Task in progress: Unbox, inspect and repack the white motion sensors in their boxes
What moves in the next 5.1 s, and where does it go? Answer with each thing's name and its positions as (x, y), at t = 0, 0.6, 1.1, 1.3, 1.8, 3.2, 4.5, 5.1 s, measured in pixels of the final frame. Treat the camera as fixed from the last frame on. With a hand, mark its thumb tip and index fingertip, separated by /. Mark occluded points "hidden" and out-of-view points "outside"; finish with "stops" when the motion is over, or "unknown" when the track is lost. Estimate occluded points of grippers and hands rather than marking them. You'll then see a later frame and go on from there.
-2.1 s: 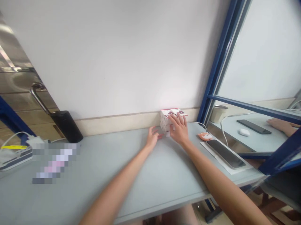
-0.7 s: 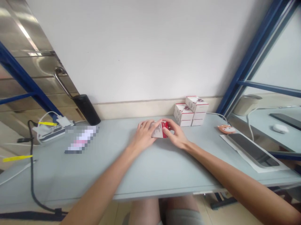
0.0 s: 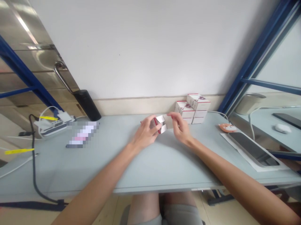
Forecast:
white and red sensor box: (159, 124) (160, 123) (156, 122) (154, 123) (151, 126) (148, 123) stops
left hand: (155, 130)/(162, 125) (155, 129)/(160, 114) (153, 129)/(157, 113) (151, 129)/(158, 113) (149, 129)/(160, 114) (148, 126)/(156, 117) (146, 128)/(159, 119) (147, 128)/(158, 120)
right hand: (173, 119)/(167, 116) (177, 117)/(166, 116) (172, 124)/(166, 128) (168, 125)/(163, 125) (161, 127)/(159, 121) (161, 130)/(162, 128) (162, 131)/(160, 128) (166, 121)/(163, 123)

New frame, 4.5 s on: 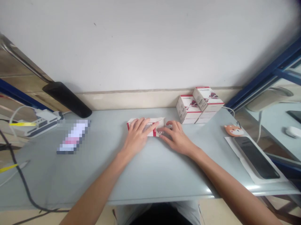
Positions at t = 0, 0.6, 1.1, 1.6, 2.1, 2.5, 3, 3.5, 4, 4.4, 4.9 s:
white and red sensor box: (145, 127) (144, 128) (150, 128) (139, 127) (122, 125) stops
white motion sensor: hidden hidden hidden (164, 121) (160, 127) (157, 135) (150, 132) (155, 137) (158, 142) (155, 143) (154, 143)
clear plastic bag: hidden hidden (164, 126) (167, 119) (165, 123) (168, 113) (158, 115) stops
left hand: (143, 132)/(158, 123) (144, 133)/(157, 125) (155, 135)/(158, 124) (143, 132)/(148, 122) (153, 131)/(153, 122) (151, 131)/(161, 131) (144, 126)/(156, 125) (151, 134)/(157, 128) (152, 138)/(163, 138) (151, 137)/(163, 139) (148, 138)/(162, 140)
right hand: (161, 137)/(159, 132) (167, 130)/(163, 131) (166, 130)/(163, 129) (181, 118)/(179, 119) (181, 116)/(180, 117) (180, 95)/(180, 99) (167, 116)/(172, 105) (161, 122)/(157, 126) (214, 98)/(206, 100) (221, 95)/(214, 96) (220, 94)/(216, 103)

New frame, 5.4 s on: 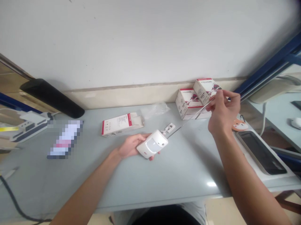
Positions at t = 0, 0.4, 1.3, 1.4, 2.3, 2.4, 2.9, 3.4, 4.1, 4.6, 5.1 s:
right hand: (220, 91)/(224, 95) (219, 94)/(224, 95) (214, 99)/(218, 93) (213, 98)/(219, 94) (213, 98)/(219, 95) (213, 97)/(219, 95) (213, 100)/(220, 95) (214, 100)/(221, 96) stops

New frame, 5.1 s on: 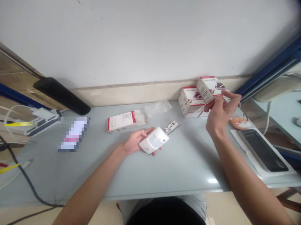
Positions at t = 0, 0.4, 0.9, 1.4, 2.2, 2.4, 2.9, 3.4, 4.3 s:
white motion sensor: (154, 141) (153, 138) (148, 132) (143, 125) (150, 130) (151, 131) (152, 130) (151, 128) (150, 128)
clear plastic bag: (158, 109) (158, 109) (158, 109) (158, 109) (167, 105) (164, 110) (158, 112) stops
left hand: (148, 135)/(161, 133) (148, 133)/(160, 131) (143, 128)/(154, 128) (137, 125)/(144, 116) (143, 129)/(151, 123) (145, 130)/(151, 123) (145, 128)/(152, 122) (144, 124)/(152, 122) (145, 128)/(149, 123)
right hand: (217, 97)/(225, 94) (203, 100)/(207, 99) (164, 125)/(159, 121) (168, 114)/(166, 104) (180, 102)/(182, 97) (177, 105)/(176, 100) (169, 109)/(176, 95) (159, 118)/(161, 109) (159, 116)/(161, 109)

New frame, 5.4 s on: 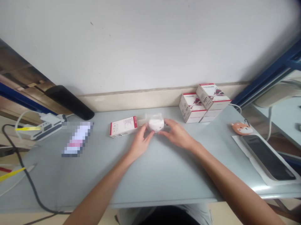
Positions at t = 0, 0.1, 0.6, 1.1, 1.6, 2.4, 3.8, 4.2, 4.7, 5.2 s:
white motion sensor: (156, 124) (157, 125) (156, 128) (147, 121) (141, 120) (151, 124) (160, 127) (153, 124) (155, 124) (148, 128)
clear plastic bag: (155, 120) (155, 121) (156, 126) (147, 119) (143, 121) (152, 124) (161, 126) (155, 123) (156, 124) (149, 128)
left hand: (155, 132)/(154, 125) (155, 133)/(154, 127) (158, 136)/(155, 130) (154, 130)/(151, 127) (151, 128)/(148, 122) (155, 135)/(148, 119) (158, 141)/(153, 122) (144, 126)/(140, 114) (152, 133)/(148, 125) (136, 119)/(150, 134)
right hand: (159, 132)/(156, 123) (159, 132)/(156, 124) (160, 133)/(159, 131) (158, 130)/(154, 124) (157, 128)/(158, 116) (167, 126)/(164, 128) (170, 115)/(172, 120) (168, 118)/(170, 123) (168, 116)/(170, 122) (160, 130)/(164, 132)

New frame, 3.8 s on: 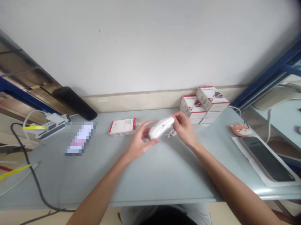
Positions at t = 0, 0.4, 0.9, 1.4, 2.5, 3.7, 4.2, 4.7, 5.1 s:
white and red sensor box: (123, 127) (123, 127) (123, 127) (123, 127) (132, 129) (144, 132) (148, 134) (149, 133) (149, 132)
white motion sensor: (161, 128) (155, 124) (156, 124) (150, 128) (158, 123) (160, 119) (158, 119) stops
clear plastic bag: (162, 126) (156, 124) (157, 124) (151, 128) (159, 120) (161, 117) (159, 117) stops
left hand: (159, 140)/(154, 122) (146, 125)/(142, 114) (154, 132)/(149, 125) (138, 119)/(151, 134) (145, 135)/(142, 121) (155, 137)/(150, 120) (157, 138)/(146, 118) unknown
right hand: (171, 116)/(173, 121) (169, 118)/(171, 123) (169, 117)/(171, 122) (161, 129)/(164, 132) (154, 138)/(156, 123) (155, 135)/(158, 120) (158, 136)/(156, 119) (162, 131)/(155, 119) (160, 130)/(167, 108)

